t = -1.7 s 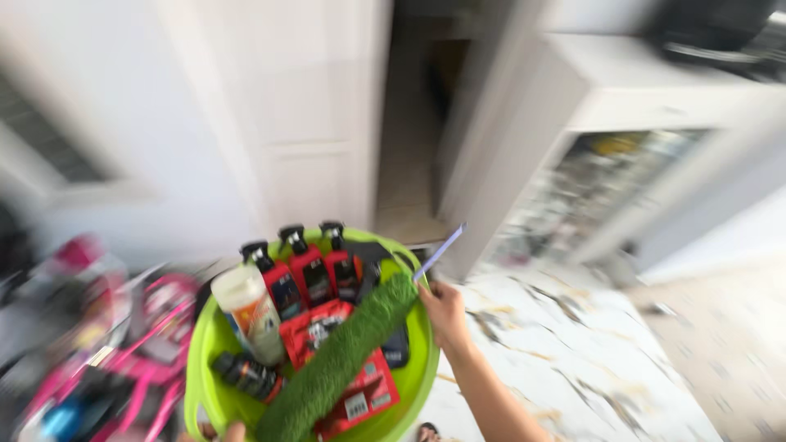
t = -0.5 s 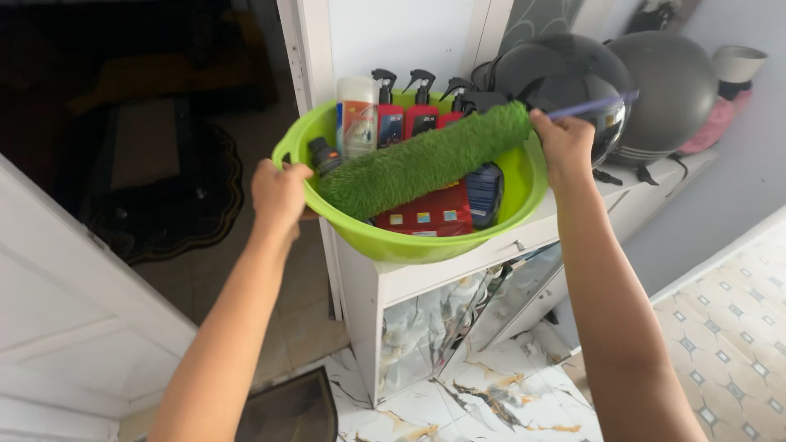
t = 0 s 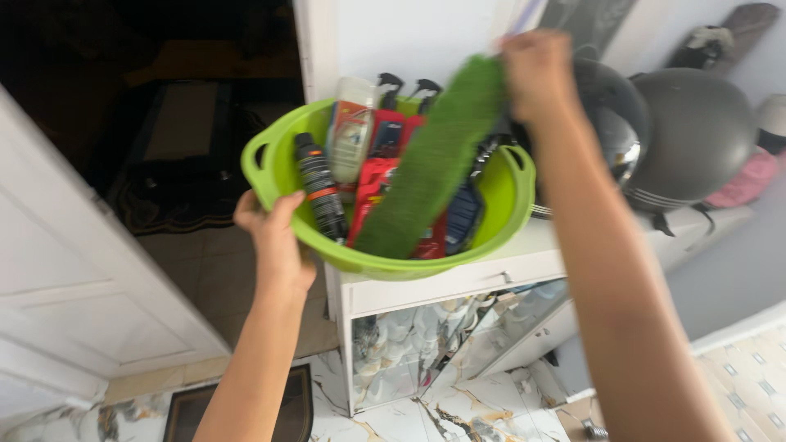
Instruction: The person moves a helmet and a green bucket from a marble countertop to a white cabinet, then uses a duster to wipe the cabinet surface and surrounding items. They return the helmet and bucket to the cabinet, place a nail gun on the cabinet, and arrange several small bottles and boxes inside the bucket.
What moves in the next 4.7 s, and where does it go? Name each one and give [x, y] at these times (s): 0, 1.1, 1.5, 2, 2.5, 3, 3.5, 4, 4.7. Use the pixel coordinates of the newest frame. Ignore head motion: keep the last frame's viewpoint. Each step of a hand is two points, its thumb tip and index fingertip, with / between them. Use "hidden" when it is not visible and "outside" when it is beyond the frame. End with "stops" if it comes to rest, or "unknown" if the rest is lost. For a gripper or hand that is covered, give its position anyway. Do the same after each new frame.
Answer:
green plastic bucket: [391, 190] [353, 202] [383, 194] stops
glossy black helmet: [596, 129] [538, 135] [553, 136] [553, 136] [553, 136] [553, 136] [553, 136] [607, 127] [661, 131]
matte grey helmet: [690, 135] [690, 135] [690, 135] [690, 135] [690, 135] [690, 135] [670, 135] [650, 146] [650, 146]
pink bag: [749, 178] [749, 178] [749, 178] [753, 171] [737, 152] outside [781, 160] outside outside
left hand: [294, 198]/[256, 189] [319, 210]/[294, 191] [548, 280]/[528, 233] [778, 196]/[731, 174] [777, 169]/[701, 160] [778, 198]/[749, 162] [727, 158]/[693, 130] [679, 176]/[644, 158] [575, 218]/[549, 218]
right hand: [503, 38]/[502, 42] [595, 193]/[572, 184] [650, 225]/[646, 220] outside [772, 160]/[775, 159] [726, 149]/[730, 119] [718, 143]/[722, 121] [777, 153]/outside [637, 175]/[648, 162]

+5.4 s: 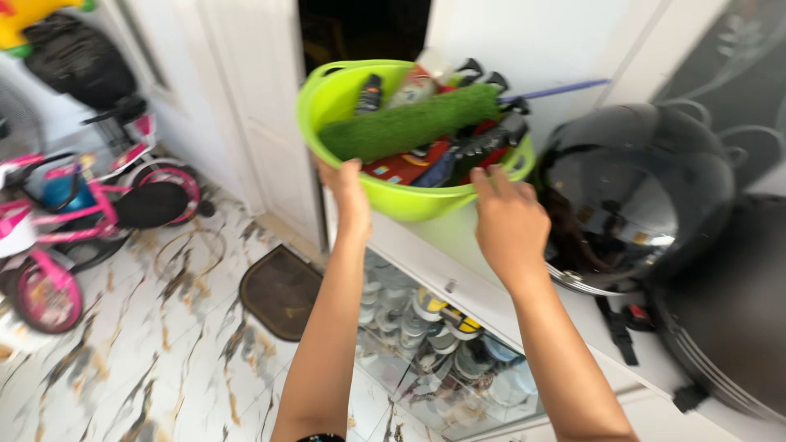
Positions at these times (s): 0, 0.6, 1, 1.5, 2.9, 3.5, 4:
green plastic bucket: [415, 141] [397, 149] stops
left hand: [355, 159]/[320, 135] [96, 404]/outside outside outside outside outside outside
right hand: [476, 207]/[475, 168] [146, 400]/[110, 343] outside outside outside outside outside

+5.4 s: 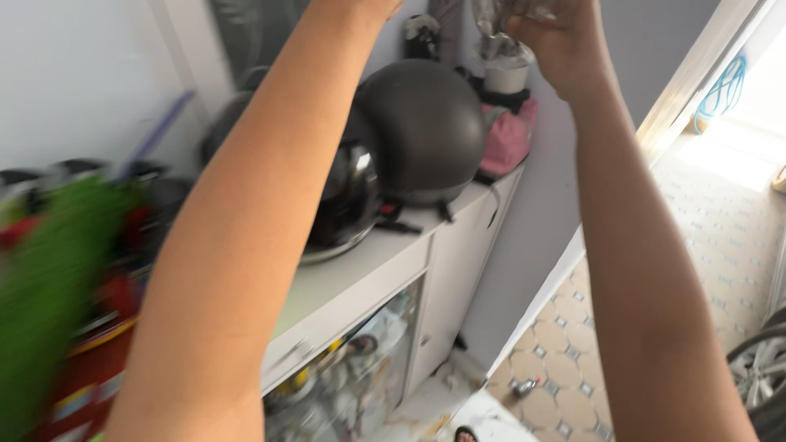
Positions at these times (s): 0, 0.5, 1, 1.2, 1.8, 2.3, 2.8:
hand pump in plastic wrap: [504, 22] outside outside outside [407, 20] [412, 34] outside
right hand: [507, 25]/[510, 3] [444, 33]/[438, 8] [409, 32]/[406, 14] [391, 49]/[392, 33] [420, 65]/[426, 54] [417, 33]/outside outside

